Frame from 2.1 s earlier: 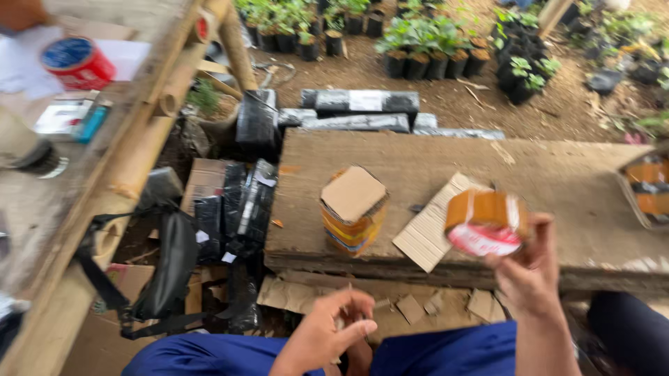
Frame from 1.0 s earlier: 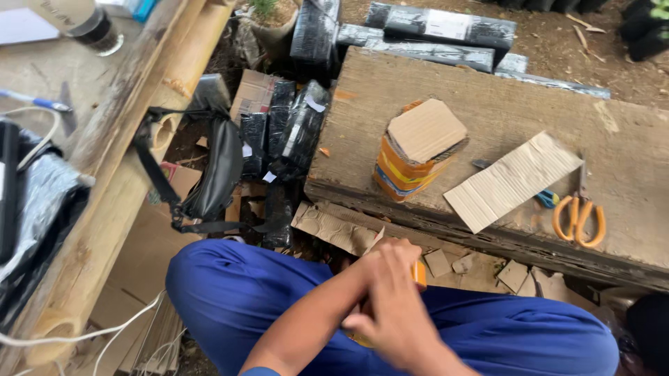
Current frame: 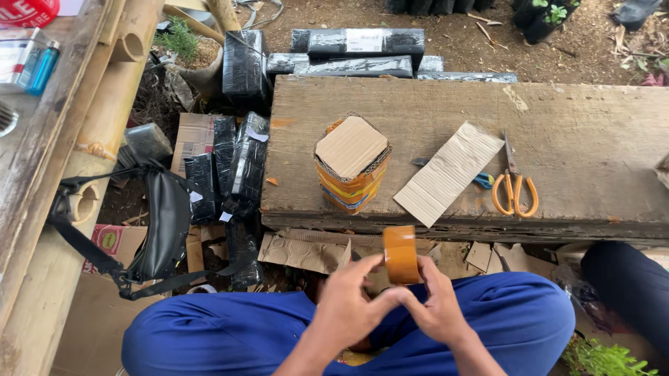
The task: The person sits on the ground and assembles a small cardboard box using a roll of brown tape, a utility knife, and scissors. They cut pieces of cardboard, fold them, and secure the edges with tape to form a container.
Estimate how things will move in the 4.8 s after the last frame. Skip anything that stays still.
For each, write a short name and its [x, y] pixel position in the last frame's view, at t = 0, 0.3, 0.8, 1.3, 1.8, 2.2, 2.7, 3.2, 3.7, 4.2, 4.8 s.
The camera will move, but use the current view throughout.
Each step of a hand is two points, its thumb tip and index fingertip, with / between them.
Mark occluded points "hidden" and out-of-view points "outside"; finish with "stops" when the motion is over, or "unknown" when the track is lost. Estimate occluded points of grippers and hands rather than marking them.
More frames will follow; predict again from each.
brown tape roll: [400, 255] [395, 291] [397, 281] [395, 278] [400, 246] [407, 245] [409, 247] [405, 247] [383, 260] [379, 269] [409, 215]
left hand: [401, 289]/[383, 255] [367, 288]/[385, 269] [377, 282]/[383, 266] [373, 281]/[382, 257] [368, 266]/[384, 255] [360, 269]/[375, 253] [368, 265]/[380, 258] [369, 268]/[375, 266] [378, 275]/[366, 272] [371, 254]/[354, 225] [326, 95]/[295, 71]
right hand: [396, 290]/[402, 260] [418, 313]/[396, 275] [417, 302]/[397, 265] [404, 307]/[388, 259] [387, 277]/[396, 256] [389, 273]/[397, 258] [392, 273]/[399, 264] [390, 273]/[397, 261] [381, 290]/[387, 248] [370, 306]/[381, 263] [413, 220]/[415, 220]

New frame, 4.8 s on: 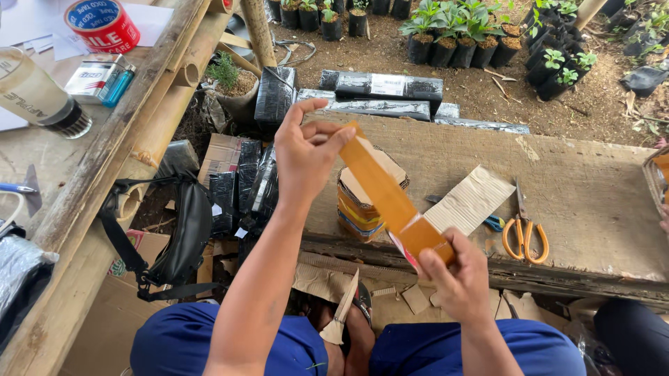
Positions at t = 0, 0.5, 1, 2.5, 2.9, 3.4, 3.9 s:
brown tape roll: [421, 245] [413, 226] [415, 225] [414, 227] [418, 225] [430, 230] [407, 245]
left hand: [354, 129]/[328, 107] [345, 139]/[328, 125] [346, 144]/[327, 128] [372, 217]/[376, 166] [379, 215]/[372, 162] [394, 206]/[376, 159] [383, 206]/[365, 160]
right hand: [425, 251]/[426, 252] [420, 216]/[420, 228] [420, 212]/[419, 224] [424, 217]/[420, 233] [426, 206]/[419, 229] [427, 216]/[427, 229] [410, 237]/[407, 249]

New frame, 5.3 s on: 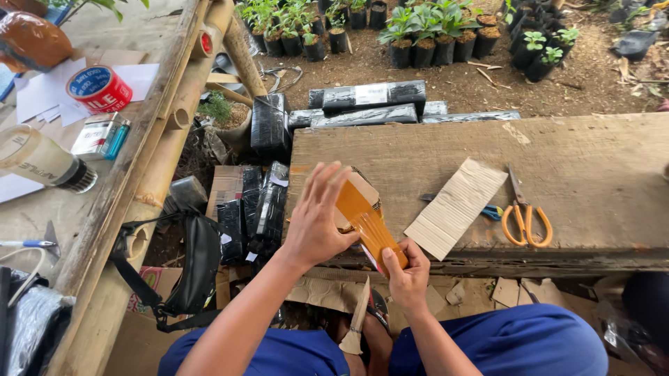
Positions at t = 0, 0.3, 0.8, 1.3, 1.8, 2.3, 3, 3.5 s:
small yellow and orange cardboard box: [355, 204] [351, 197] [352, 201] [348, 200] [342, 201] [351, 194] stops
blue utility knife: [485, 211] [485, 211] [485, 211] [485, 211] [485, 211] [483, 211] [480, 173] [460, 196]
left hand: [358, 227]/[345, 173] [378, 218]/[316, 171] [375, 220]/[326, 175] [366, 220]/[357, 199] [345, 238]/[362, 205] [367, 207]/[355, 184] [364, 208]/[350, 184] [398, 261]/[373, 228]
right hand: [388, 245]/[391, 257] [396, 249]/[397, 257] [398, 252]/[401, 263] [389, 241]/[393, 252] [387, 235]/[383, 243] [469, 211]/[489, 206] [472, 167]/[475, 160] [407, 217]/[390, 210]

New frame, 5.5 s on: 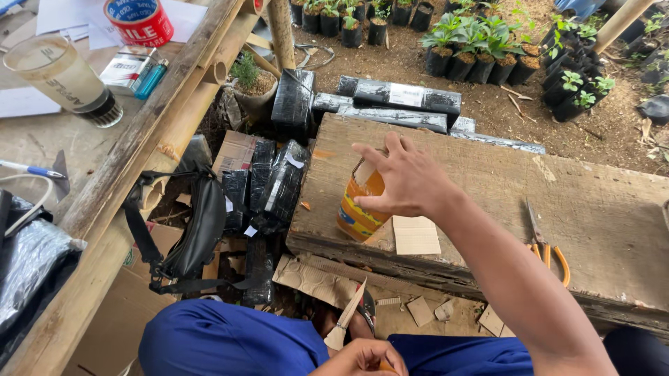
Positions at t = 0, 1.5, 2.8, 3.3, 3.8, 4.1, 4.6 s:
brown tape roll: [385, 367] [415, 212] [403, 214] [411, 217] [392, 229] [393, 224] [396, 233]
small yellow and orange cardboard box: [366, 202] [365, 197] [365, 197] [370, 198] [371, 193] [365, 189] [375, 187]
blue utility knife: hidden [482, 233] [482, 233] [482, 233] [482, 233] [482, 233] [469, 216]
left hand: outside/[398, 373] [333, 120]/[334, 125] [354, 161]/[334, 138] [384, 206]/[380, 152] [379, 207]/[396, 173] [370, 204]/[394, 178] [395, 196]/[375, 154]
right hand: [359, 207]/[356, 147] [418, 190]/[413, 206] [405, 197]/[401, 212] [409, 199]/[406, 215] [394, 209]/[387, 218] [394, 213]/[390, 223] [452, 201]/[463, 187]

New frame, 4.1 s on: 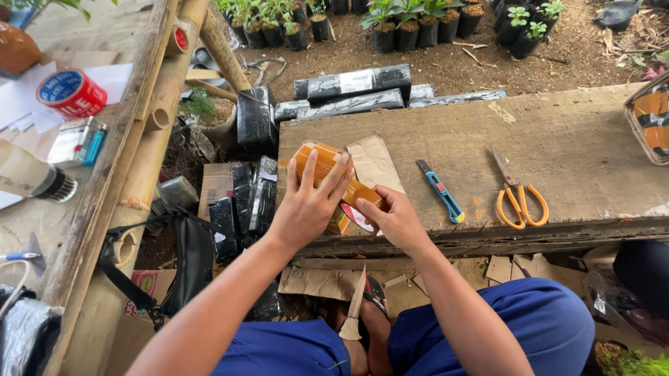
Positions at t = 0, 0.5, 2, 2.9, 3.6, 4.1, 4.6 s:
brown tape roll: [363, 209] [368, 217] [362, 228] [371, 329] [363, 338] [331, 320] [324, 316]
small yellow and orange cardboard box: [324, 185] [329, 181] [329, 181] [329, 181] [329, 181] [329, 181] [335, 176]
rectangular cardboard strip: [376, 175] [376, 175] [376, 175] [376, 175] [383, 186] [409, 262] [394, 291]
blue utility knife: [441, 192] [431, 180] [375, 165] [412, 158] [458, 193] stops
left hand: [336, 197]/[350, 167] [356, 182]/[327, 150] [386, 240]/[360, 200] [378, 351]/[380, 294] [372, 357]/[368, 304] [341, 331]/[330, 288] [340, 330]/[322, 279]
right hand: [362, 198]/[363, 209] [418, 171]/[426, 154] [353, 187]/[353, 149] [396, 144]/[396, 138] [378, 205]/[402, 165] [445, 262]/[450, 245] [316, 199]/[372, 155]

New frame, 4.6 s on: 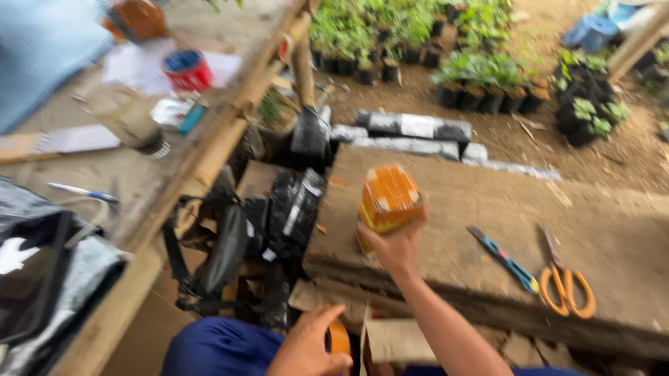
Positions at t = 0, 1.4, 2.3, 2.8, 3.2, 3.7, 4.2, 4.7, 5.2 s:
brown tape roll: [337, 342] [400, 280] [397, 278] [395, 284] [397, 274] [378, 233] [382, 238] [387, 258] [399, 261]
small yellow and orange cardboard box: [390, 207] [414, 219] [411, 222] [410, 224] [409, 220] [399, 205] [391, 200] [392, 204] [410, 221]
left hand: [350, 362]/[343, 303] [364, 198]/[364, 197] [374, 225]/[379, 185] [373, 267]/[382, 208] [385, 254]/[389, 209] [365, 237]/[363, 187] [382, 239]/[350, 176] [379, 242]/[354, 181] [386, 228]/[382, 202]
right hand: [360, 223]/[424, 197] [398, 269]/[395, 282] [400, 267]/[397, 282] [398, 274]/[391, 287] [396, 261]/[391, 273] [378, 225]/[372, 221] [378, 224]/[374, 235] [385, 245]/[382, 257] [401, 250]/[394, 252]

